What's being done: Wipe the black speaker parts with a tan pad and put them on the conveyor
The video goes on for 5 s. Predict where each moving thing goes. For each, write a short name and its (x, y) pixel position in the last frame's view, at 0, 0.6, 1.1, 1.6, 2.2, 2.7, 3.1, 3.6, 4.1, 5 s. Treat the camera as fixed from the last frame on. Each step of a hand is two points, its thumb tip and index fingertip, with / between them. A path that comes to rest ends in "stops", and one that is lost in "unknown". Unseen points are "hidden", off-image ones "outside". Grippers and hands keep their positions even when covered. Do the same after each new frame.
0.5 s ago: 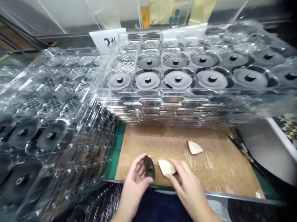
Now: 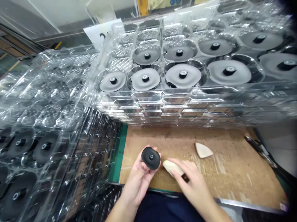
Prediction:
black oval speaker part: (151, 158) (169, 194) outside outside (168, 203) outside outside outside outside outside
tan wiping pad: (173, 168) (168, 218) outside (202, 207) (194, 187) (155, 221) outside (223, 198) outside outside
left hand: (146, 162)/(151, 148) (171, 218)/(169, 166) outside/(187, 203) outside/(195, 219) (158, 211)/(165, 175) outside/(172, 193) outside/(182, 215) outside outside/(202, 218) outside/(174, 194)
right hand: (174, 170)/(168, 160) (179, 219)/(170, 201) outside outside (193, 190)/(185, 175) outside/(156, 219) outside (218, 205)/(212, 186) unknown

